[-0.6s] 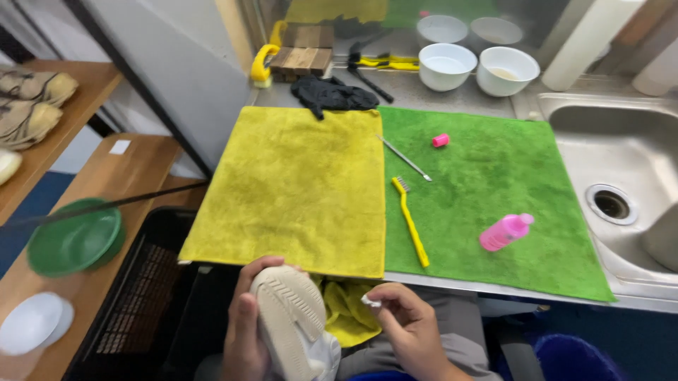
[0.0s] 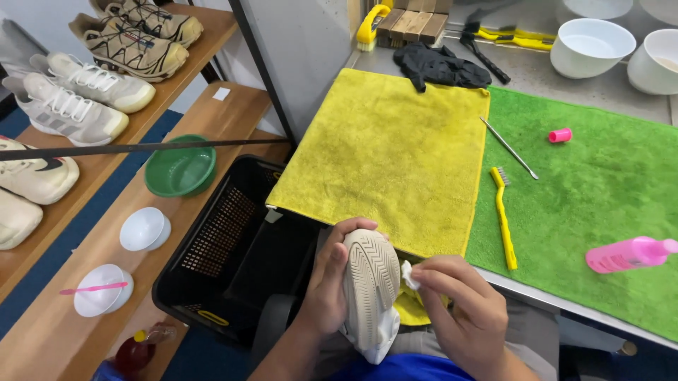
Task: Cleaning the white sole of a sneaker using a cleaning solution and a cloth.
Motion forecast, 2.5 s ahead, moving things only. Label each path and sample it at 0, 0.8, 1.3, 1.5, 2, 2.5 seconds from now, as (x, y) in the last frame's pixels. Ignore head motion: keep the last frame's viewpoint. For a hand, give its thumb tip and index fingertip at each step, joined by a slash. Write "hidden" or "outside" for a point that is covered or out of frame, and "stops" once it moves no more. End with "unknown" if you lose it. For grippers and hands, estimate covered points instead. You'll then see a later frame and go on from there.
white sneaker with beige sole: (371, 293) (311, 298) (306, 290) (303, 266) (332, 225) (370, 181)
small white cotton wad: (409, 275) (427, 292) (431, 255) (418, 249) (433, 232) (452, 141)
left hand: (338, 245)/(375, 231) (245, 222)/(290, 214) (243, 228)/(285, 218) (243, 220)/(284, 207) (302, 185)/(321, 177) (365, 132)/(393, 154)
right hand: (420, 281)/(415, 276) (428, 296)/(425, 292) (428, 250)/(431, 245) (416, 244)/(418, 240) (433, 221)/(435, 218) (496, 178)/(508, 171)

